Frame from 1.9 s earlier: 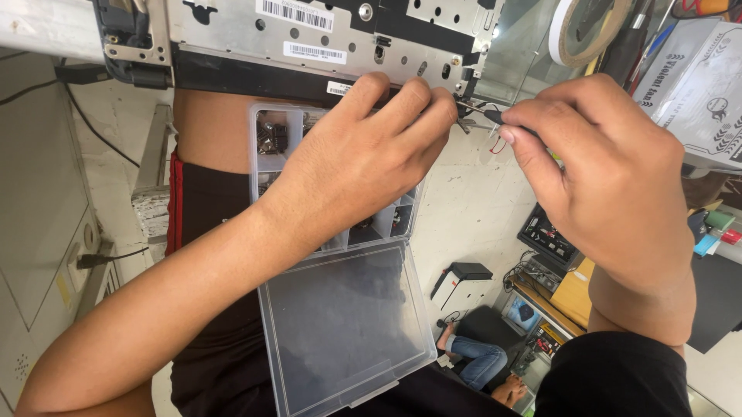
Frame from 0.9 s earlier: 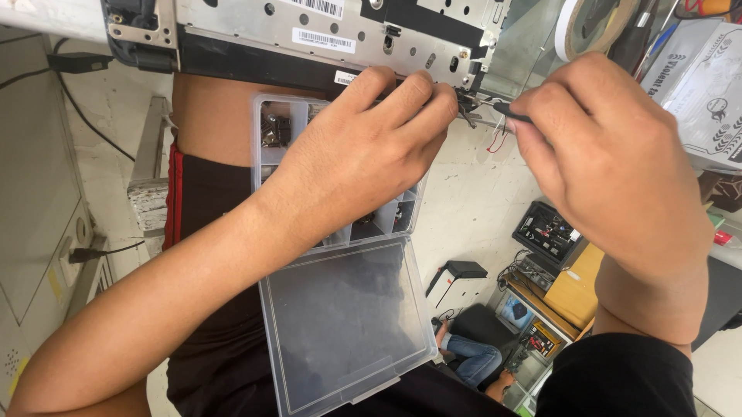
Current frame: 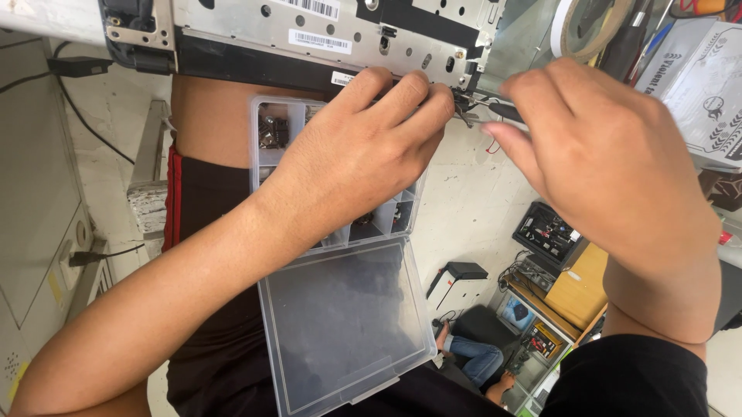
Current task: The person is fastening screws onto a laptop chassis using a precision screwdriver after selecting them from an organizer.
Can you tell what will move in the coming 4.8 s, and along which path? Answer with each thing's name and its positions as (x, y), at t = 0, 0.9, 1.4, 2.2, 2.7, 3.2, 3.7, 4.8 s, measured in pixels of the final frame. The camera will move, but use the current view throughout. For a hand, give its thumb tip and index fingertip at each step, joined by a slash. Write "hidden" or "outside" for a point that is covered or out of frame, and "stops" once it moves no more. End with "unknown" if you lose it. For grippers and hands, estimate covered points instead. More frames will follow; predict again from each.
black precision screwdriver with yellow cap: (508, 111) (500, 108) (520, 104) (558, 132) (538, 77) (537, 44) (537, 33) (533, 48)
black and silver laptop chassis: (308, 23) (300, 8) outside outside outside outside outside outside
left hand: (417, 105)/(411, 119) (431, 73)/(441, 104) (423, 63)/(444, 94) (455, 143)/(461, 126) (459, 170)/(445, 171) (450, 161)/(433, 156) (487, 104)/(490, 116) (443, 93)/(470, 105)
right hand: (497, 127)/(523, 102) (510, 113)/(516, 106) (493, 119)/(536, 83) (513, 126)/(543, 145) (511, 75)/(520, 82) (509, 59)/(522, 67) (498, 50)/(526, 59) (500, 42)/(523, 48)

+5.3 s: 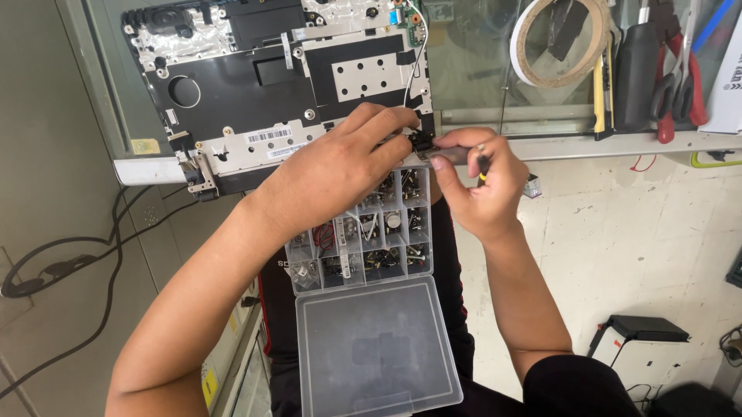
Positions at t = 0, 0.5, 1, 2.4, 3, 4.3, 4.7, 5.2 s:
black precision screwdriver with yellow cap: (482, 166) (482, 103) (473, 53) (479, 105) (476, 93) (474, 116) (439, 29) (470, 8)
black and silver laptop chassis: (278, 87) (267, 93) (263, 94) (279, 125) (284, 108) (283, 67) (273, 77) (267, 86)
left hand: (368, 148)/(396, 152) (379, 145)/(388, 147) (372, 139)/(390, 143) (371, 132)/(382, 145) (361, 127)/(392, 137) (386, 116)/(395, 127) (370, 100)/(380, 104) (382, 124)/(384, 131)
right hand: (441, 155)/(475, 174) (438, 129)/(469, 130) (425, 106)/(468, 91) (421, 129)/(434, 104) (432, 128)/(472, 112) (438, 131)/(467, 135) (397, 88)/(443, 74) (430, 74)/(467, 56)

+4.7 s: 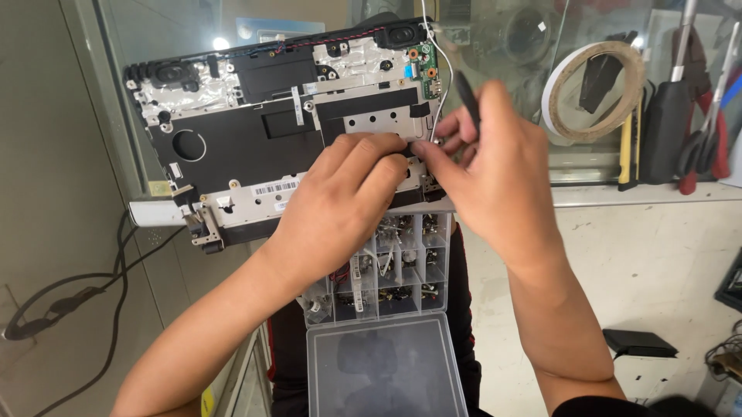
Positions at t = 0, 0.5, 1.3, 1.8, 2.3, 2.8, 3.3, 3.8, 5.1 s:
black precision screwdriver with yellow cap: (464, 90) (499, 71) (478, 101) (488, 186) (529, 183) (492, 124) (478, 144) (505, 156) (495, 250)
black and silver laptop chassis: (284, 134) (277, 140) (280, 141) (279, 140) (282, 136) (289, 138) (293, 137) (301, 130) (301, 131)
left hand: (388, 163)/(398, 167) (397, 182)/(400, 192) (400, 180)/(397, 194) (394, 176)/(399, 190) (394, 175)/(401, 188) (418, 197)/(408, 205) (418, 205)/(407, 215) (420, 204)/(414, 207) (404, 235)/(393, 233)
right hand: (414, 144)/(467, 139) (450, 130)/(493, 121) (430, 121)/(467, 135) (446, 181)/(458, 187) (472, 180)/(506, 203) (450, 175)/(495, 164) (451, 190)/(488, 180) (458, 191)/(504, 197) (510, 259)/(511, 237)

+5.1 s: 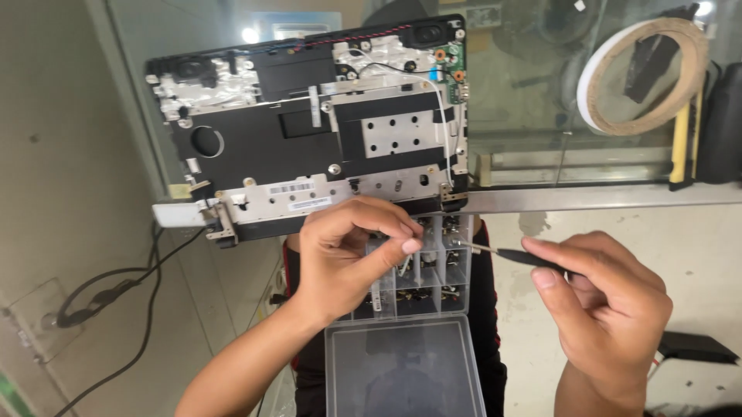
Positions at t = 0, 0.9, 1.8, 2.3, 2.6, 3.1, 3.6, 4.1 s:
black precision screwdriver with yellow cap: (519, 257) (488, 270) (484, 305) (527, 253) (523, 237) (510, 230) stops
black and silver laptop chassis: (311, 130) (311, 130) (311, 130) (286, 151) (293, 149) (291, 150) (289, 155) (279, 155)
left hand: (417, 243)/(405, 240) (420, 268)/(396, 255) (414, 304)/(407, 264) (410, 234)/(431, 217) (409, 196)/(434, 174) (411, 193)/(411, 197) (395, 200)/(406, 199) (385, 201)/(395, 194)
right hand: (537, 267)/(538, 243) (509, 276)/(497, 259) (492, 307)/(455, 274) (537, 257)/(498, 219) (544, 244)/(483, 207) (535, 240)/(465, 202) (523, 242)/(461, 207) (512, 239)/(506, 211)

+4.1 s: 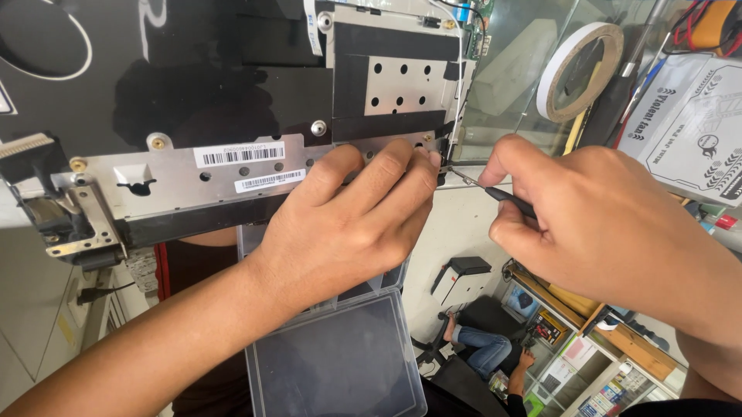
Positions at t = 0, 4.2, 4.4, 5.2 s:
black and silver laptop chassis: (238, 75) hidden hidden (250, 112)

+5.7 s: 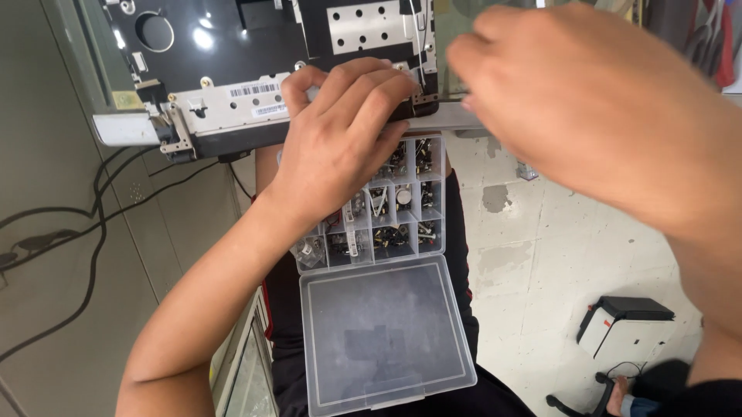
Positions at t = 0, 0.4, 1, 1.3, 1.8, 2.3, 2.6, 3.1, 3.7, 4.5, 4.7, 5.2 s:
black precision screwdriver with yellow cap: hidden (585, 146) (588, 60) (603, 75) (550, 185) (524, 242) (508, 235) (499, 204) (501, 190) (507, 191) (512, 193) (516, 193)
black and silver laptop chassis: (269, 41) (289, 32) (303, 18) (293, 22) (308, 102) stops
left hand: (395, 104)/(406, 87) (337, 135)/(301, 109) (351, 22)/(334, 6) (331, 78)/(307, 91) (285, 223)/(270, 220) (310, 238)/(290, 228) (321, 238)/(306, 228) (353, 208)/(345, 191) (368, 166)/(388, 174) (370, 162)/(398, 178) (350, 168)/(385, 173) (351, 170)/(383, 180)
right hand: (516, 98)/(512, 94) (569, 144)/(569, 129) (579, 59)/(599, 49) (590, 66)/(610, 66) (553, 185)/(573, 179) (521, 247)/(537, 237) (519, 233)/(522, 226) (508, 210)/(519, 201) (510, 196)/(520, 189) (516, 195)/(524, 189) (522, 198)/(529, 190) (529, 198)/(535, 191)

